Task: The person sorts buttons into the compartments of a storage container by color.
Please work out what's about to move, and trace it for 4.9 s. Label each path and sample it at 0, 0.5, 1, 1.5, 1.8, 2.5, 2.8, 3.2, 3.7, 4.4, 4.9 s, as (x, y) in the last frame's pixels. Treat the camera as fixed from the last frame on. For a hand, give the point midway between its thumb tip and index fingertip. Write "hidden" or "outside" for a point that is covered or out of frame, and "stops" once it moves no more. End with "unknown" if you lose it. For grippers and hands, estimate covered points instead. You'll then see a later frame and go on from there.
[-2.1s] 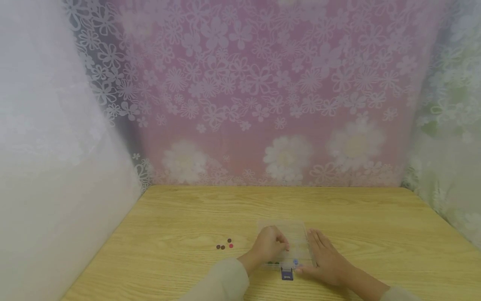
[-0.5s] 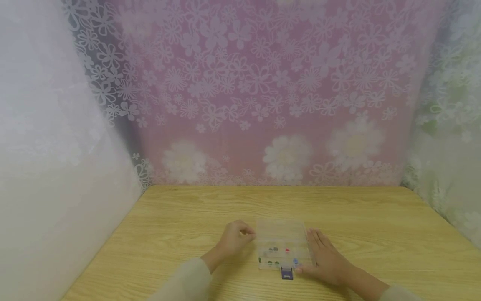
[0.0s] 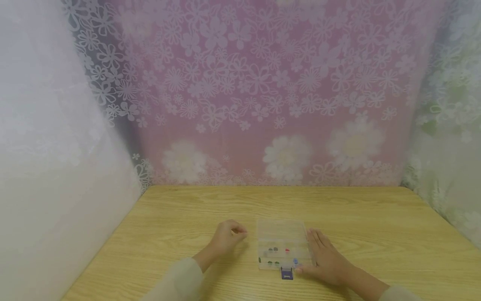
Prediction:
red button: (231, 246) (231, 246) (231, 246) (231, 246) (231, 246) (233, 241) (233, 240) (235, 239) (238, 238) (244, 237) (251, 237)
left hand: (252, 234) (244, 235) (238, 241) (237, 244) (237, 245) (237, 242) (237, 240) (239, 239) (241, 239) (246, 238) (255, 238)

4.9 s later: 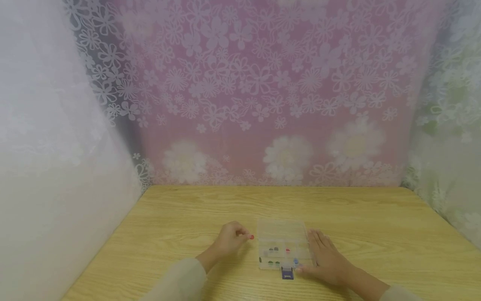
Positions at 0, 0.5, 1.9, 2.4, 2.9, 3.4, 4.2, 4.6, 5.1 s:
red button: (252, 237) (259, 238) (287, 241) (292, 245) (293, 248) (295, 254) stops
left hand: (255, 238) (264, 238) (291, 241) (294, 245) (296, 247) (297, 248) (290, 243) (283, 241) (275, 240)

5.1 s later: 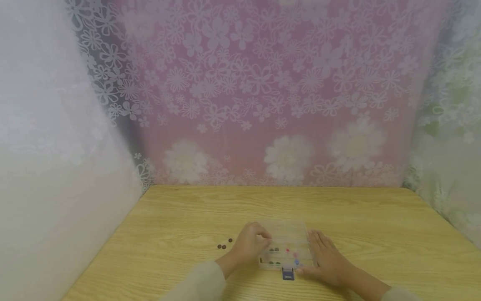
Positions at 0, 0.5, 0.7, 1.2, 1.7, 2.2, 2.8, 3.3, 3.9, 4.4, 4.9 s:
left hand: (276, 240) (267, 237) (262, 236) (251, 236) (241, 234) (235, 235) (229, 241) (226, 244) stops

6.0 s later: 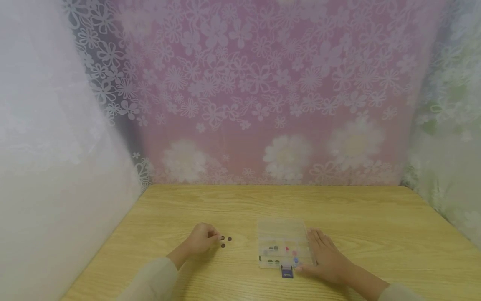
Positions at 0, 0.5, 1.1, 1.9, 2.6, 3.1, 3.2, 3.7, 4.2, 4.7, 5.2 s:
dark brown button: (222, 237) (228, 237) (234, 236) (247, 237) (263, 237) (275, 237) (277, 238) (292, 242) (301, 244) (303, 246) (304, 253)
left hand: (226, 239) (232, 238) (238, 237) (251, 238) (265, 238) (278, 238) (280, 239) (294, 242) (304, 244) (305, 247) (305, 248)

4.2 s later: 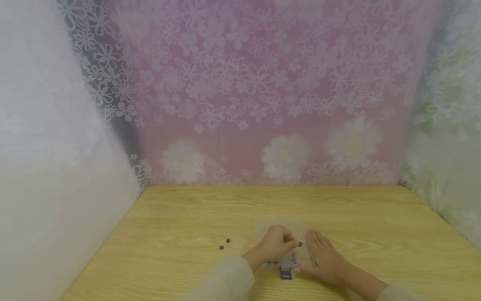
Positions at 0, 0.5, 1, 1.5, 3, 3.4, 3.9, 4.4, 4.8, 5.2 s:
left hand: (302, 245) (304, 247) (304, 248) (301, 246) (261, 236) (253, 235) (243, 235) (236, 236) (231, 240) (229, 244)

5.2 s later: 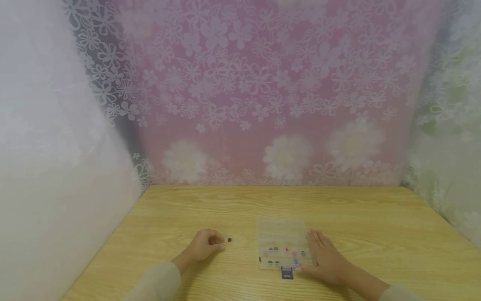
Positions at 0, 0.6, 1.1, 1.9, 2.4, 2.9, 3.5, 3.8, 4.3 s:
dark brown button: (223, 247) (223, 246) (223, 244) (228, 240) (234, 238) (242, 238) (253, 237) (260, 237) (273, 237)
left hand: (230, 243) (229, 245) (228, 244) (232, 240) (239, 238) (246, 238) (257, 237) (264, 236) (276, 237)

